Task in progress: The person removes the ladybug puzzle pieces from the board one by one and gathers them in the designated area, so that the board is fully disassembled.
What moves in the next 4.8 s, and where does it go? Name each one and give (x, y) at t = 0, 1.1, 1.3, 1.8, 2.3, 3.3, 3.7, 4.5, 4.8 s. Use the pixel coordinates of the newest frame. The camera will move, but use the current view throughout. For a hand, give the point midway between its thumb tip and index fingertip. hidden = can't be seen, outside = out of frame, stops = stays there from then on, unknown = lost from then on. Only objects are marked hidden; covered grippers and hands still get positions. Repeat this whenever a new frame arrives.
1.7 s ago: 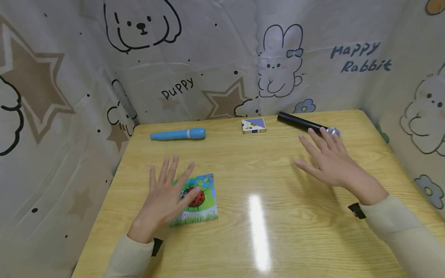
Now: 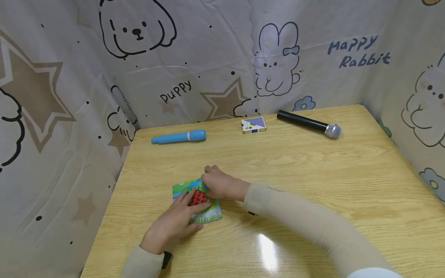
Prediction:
blue corner puzzle piece with green leaves: hidden hidden (206, 184) (209, 178) (244, 167) (285, 158) stops
right hand: (205, 188) (205, 184) (204, 185) (209, 177) (243, 165) (282, 157) (280, 157) (228, 167) (204, 180)

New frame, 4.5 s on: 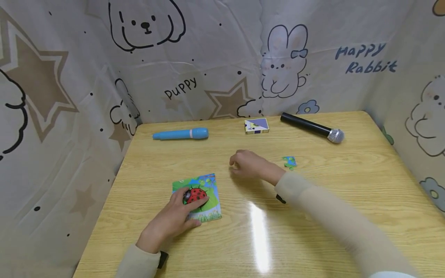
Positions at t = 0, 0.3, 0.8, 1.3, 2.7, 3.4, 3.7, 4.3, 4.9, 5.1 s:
blue and green edge puzzle piece with red tips: (195, 183) (195, 183) (193, 185) (194, 185) (218, 171) (261, 163) stops
right hand: (231, 166) (206, 179) (195, 187) (195, 185) (218, 168) (261, 160) (262, 161) (258, 158) (225, 163) (206, 176)

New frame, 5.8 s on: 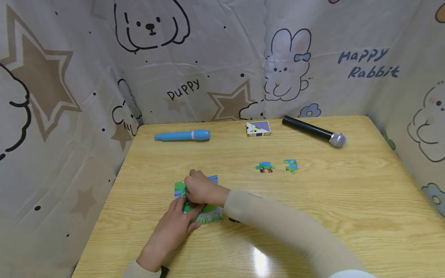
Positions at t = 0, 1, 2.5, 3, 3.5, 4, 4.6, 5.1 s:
green corner puzzle piece: (181, 187) (180, 188) (242, 168) stops
left hand: (203, 212) (202, 212) (203, 212) (203, 213) (204, 212) (205, 212) (213, 223) (212, 223)
right hand: (189, 191) (184, 186) (241, 166) (239, 165) (213, 188) (211, 197) stops

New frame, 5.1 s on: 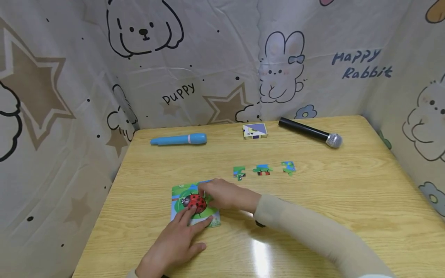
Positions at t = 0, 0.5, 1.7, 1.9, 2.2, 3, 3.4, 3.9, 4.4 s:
red and light green edge puzzle piece: (208, 200) (215, 194) (292, 186) stops
left hand: (210, 228) (208, 227) (198, 220) (197, 221) (196, 221) (192, 226) stops
right hand: (206, 199) (217, 191) (289, 184) (289, 184) (284, 179) (238, 180) (206, 199) (194, 205) (191, 203)

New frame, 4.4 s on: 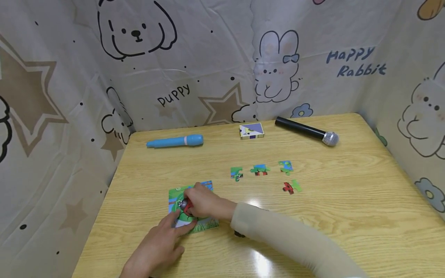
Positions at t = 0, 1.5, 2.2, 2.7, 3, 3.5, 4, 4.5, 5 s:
red puzzle piece with black spots: (189, 206) (201, 188) (253, 192) (263, 192) (267, 190) stops
right hand: (189, 205) (196, 193) (250, 190) (260, 187) (261, 186) (235, 180) (202, 185) (183, 206) (179, 210)

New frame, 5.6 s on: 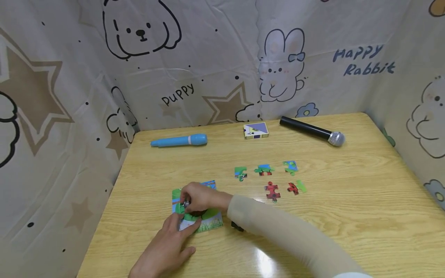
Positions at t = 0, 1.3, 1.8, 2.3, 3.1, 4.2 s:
green edge puzzle piece with ladybug face: (181, 207) (204, 192) (239, 191) (245, 193) (246, 194) (249, 194)
right hand: (184, 206) (204, 190) (236, 188) (242, 191) (244, 191) (205, 211)

